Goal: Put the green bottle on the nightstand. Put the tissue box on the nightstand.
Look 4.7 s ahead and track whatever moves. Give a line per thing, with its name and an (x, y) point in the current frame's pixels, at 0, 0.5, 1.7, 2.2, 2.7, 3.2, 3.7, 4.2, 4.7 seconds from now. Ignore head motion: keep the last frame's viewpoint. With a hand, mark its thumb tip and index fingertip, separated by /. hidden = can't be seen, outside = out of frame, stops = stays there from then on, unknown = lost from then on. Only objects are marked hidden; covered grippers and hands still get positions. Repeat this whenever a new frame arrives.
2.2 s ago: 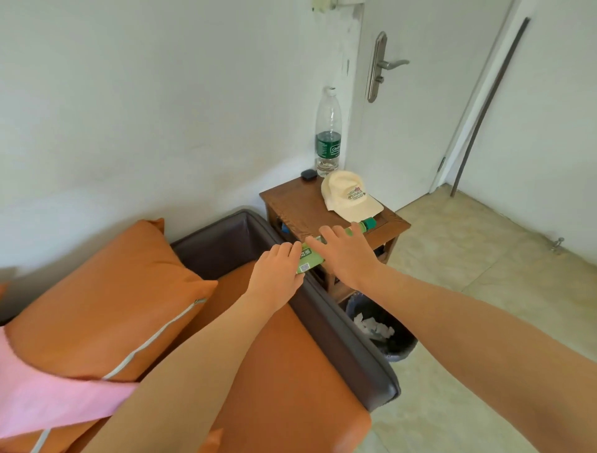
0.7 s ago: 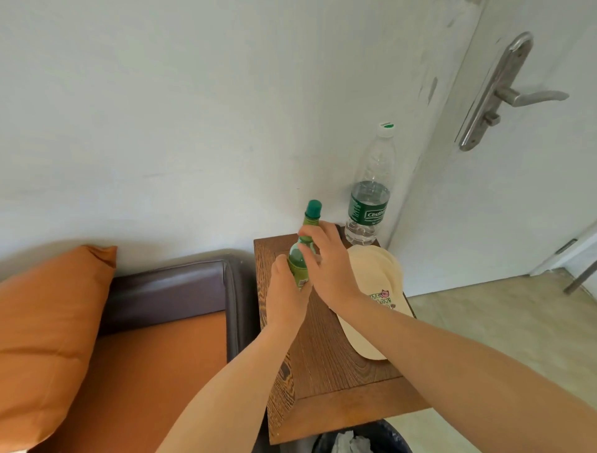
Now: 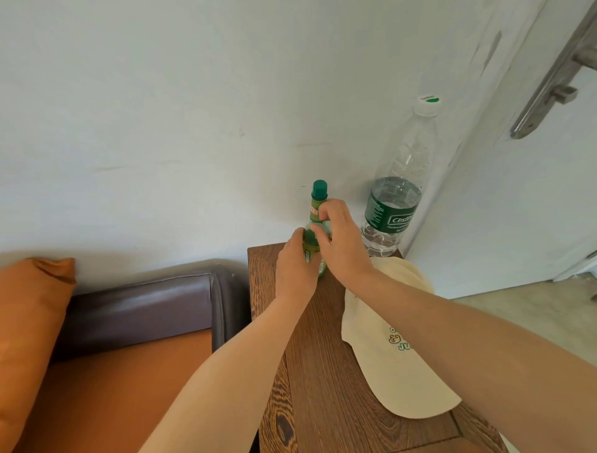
green bottle: (315, 234) (325, 211) (327, 203) (325, 206) (325, 206) (325, 206) hidden hidden hidden
left hand: (317, 250)/(314, 241) (323, 228)/(319, 214) (317, 246)/(314, 208) (299, 272)/(300, 226) (220, 349)/(202, 288) outside unknown
right hand: (317, 224)/(318, 218) (327, 223)/(326, 199) (329, 234)/(321, 198) (330, 254)/(320, 216) (244, 322)/(226, 281) outside unknown

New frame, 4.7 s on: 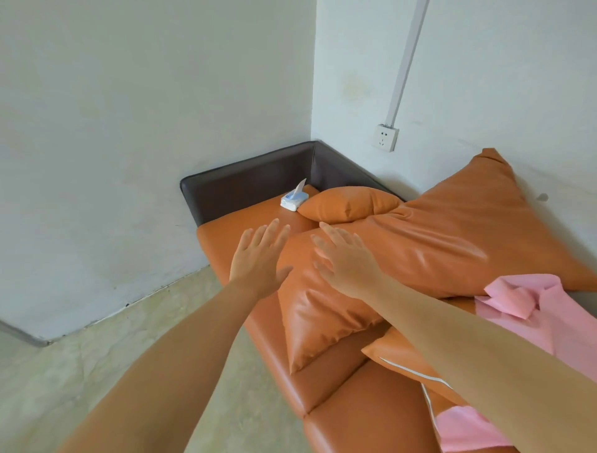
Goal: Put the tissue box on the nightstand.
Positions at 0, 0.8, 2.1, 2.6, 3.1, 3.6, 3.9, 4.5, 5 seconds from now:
white and blue tissue pack: (295, 199) (295, 199) (294, 198) (285, 203) (273, 214) (271, 215) (269, 217) (281, 197) (320, 207)
left hand: (294, 263)/(287, 221) (271, 193)/(267, 170) (288, 202)/(292, 193) (275, 217)/(278, 211) (264, 220)/(276, 202) (265, 220)/(270, 208) (264, 223)/(269, 209) (271, 205)/(278, 188) (304, 219)/(316, 195)
right hand: (315, 260)/(313, 235) (276, 197)/(278, 186) (291, 213)/(293, 201) (291, 220)/(285, 213) (287, 226)/(278, 219) (264, 227)/(277, 217) (267, 229)/(273, 215) (279, 209)/(287, 195) (313, 225)/(328, 203)

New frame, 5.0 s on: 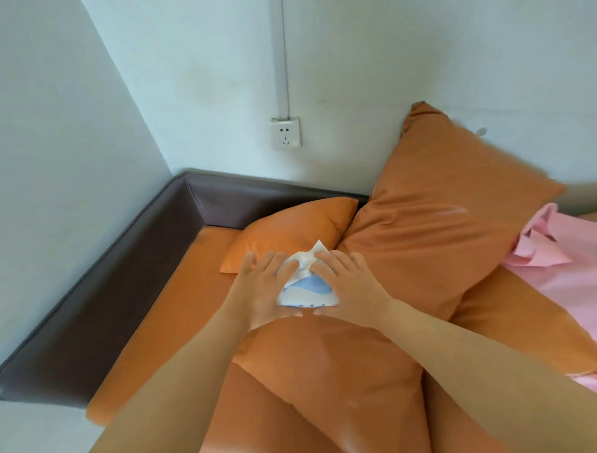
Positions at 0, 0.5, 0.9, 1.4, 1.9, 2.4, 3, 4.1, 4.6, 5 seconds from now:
white and blue tissue pack: (308, 282) (437, 284) (596, 304) outside outside outside outside outside outside outside
left hand: (301, 316)/(291, 269) (425, 315)/(416, 263) (576, 337)/(576, 273) outside outside outside outside outside outside outside
right hand: (316, 314)/(315, 269) (439, 322)/(449, 276) outside outside outside outside outside outside outside outside

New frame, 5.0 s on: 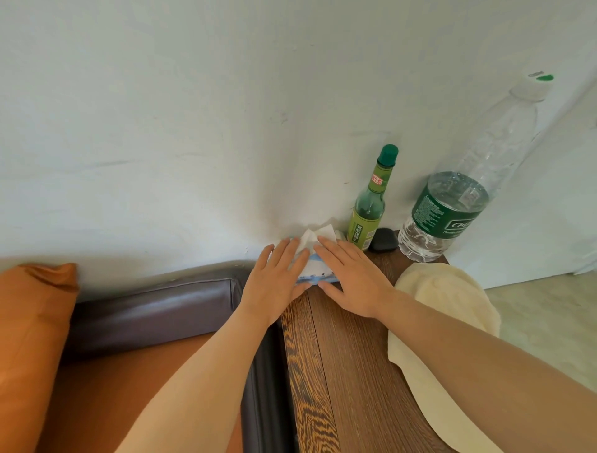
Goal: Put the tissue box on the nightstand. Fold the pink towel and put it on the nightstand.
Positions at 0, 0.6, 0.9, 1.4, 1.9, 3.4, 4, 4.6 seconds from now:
left hand: (310, 277)/(301, 249) (287, 293)/(291, 258) (225, 318)/(225, 276) outside outside outside outside unknown
right hand: (319, 279)/(318, 245) (322, 282)/(319, 250) (295, 301)/(287, 268) outside/(97, 416) outside outside outside unknown

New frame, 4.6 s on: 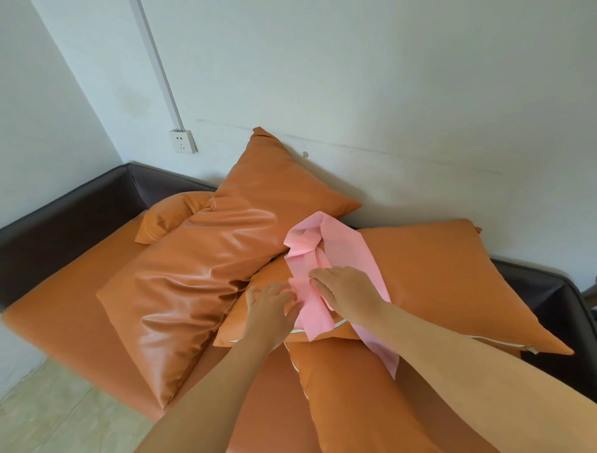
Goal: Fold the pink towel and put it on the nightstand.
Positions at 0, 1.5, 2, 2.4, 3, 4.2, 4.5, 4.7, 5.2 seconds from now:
pink towel: (326, 266) (320, 286) (319, 295) (320, 289) (326, 288) (338, 291) (339, 298) (340, 303) (334, 305)
left hand: (299, 298)/(297, 298) (312, 317)/(303, 311) (275, 294)/(292, 281) (285, 285)/(277, 301) (256, 278)/(271, 257) (284, 285)/(270, 288) (284, 290)/(267, 303) (285, 297)/(277, 316) (278, 323)/(284, 302)
right hand: (315, 276)/(314, 278) (302, 267)/(326, 290) (321, 302)/(314, 276) (340, 264)/(325, 268) (362, 270)/(355, 268) (373, 253)/(376, 300) (374, 268)/(378, 299) (376, 279)/(384, 312) (357, 285)/(345, 303)

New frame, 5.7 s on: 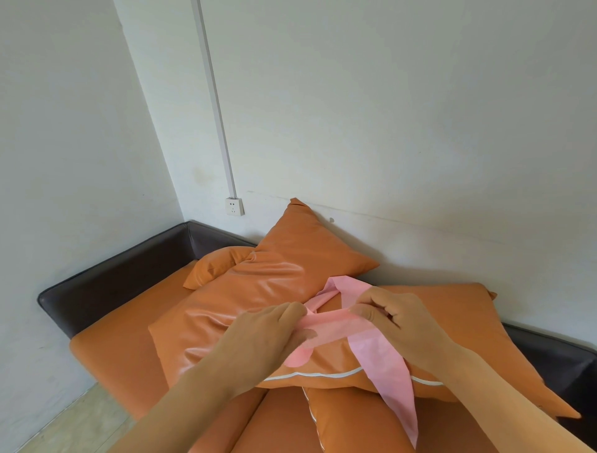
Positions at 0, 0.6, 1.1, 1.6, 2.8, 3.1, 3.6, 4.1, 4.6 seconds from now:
pink towel: (341, 325) (343, 331) (344, 344) (347, 358) (361, 336) (343, 333) (331, 335) (327, 333) (328, 332)
left hand: (306, 327)/(296, 327) (308, 323)/(290, 334) (307, 335)/(298, 334) (308, 343)/(293, 347) (338, 333)/(331, 326) (316, 324)/(307, 328) (307, 338)/(313, 332) (303, 338)/(300, 322) (300, 326)/(303, 320)
right hand: (355, 307)/(349, 314) (356, 323)/(377, 336) (359, 338)/(369, 340) (365, 346)/(368, 344) (383, 329)/(374, 327) (365, 321)/(366, 332) (349, 334)/(354, 333) (352, 321)/(356, 327) (343, 329)/(354, 331)

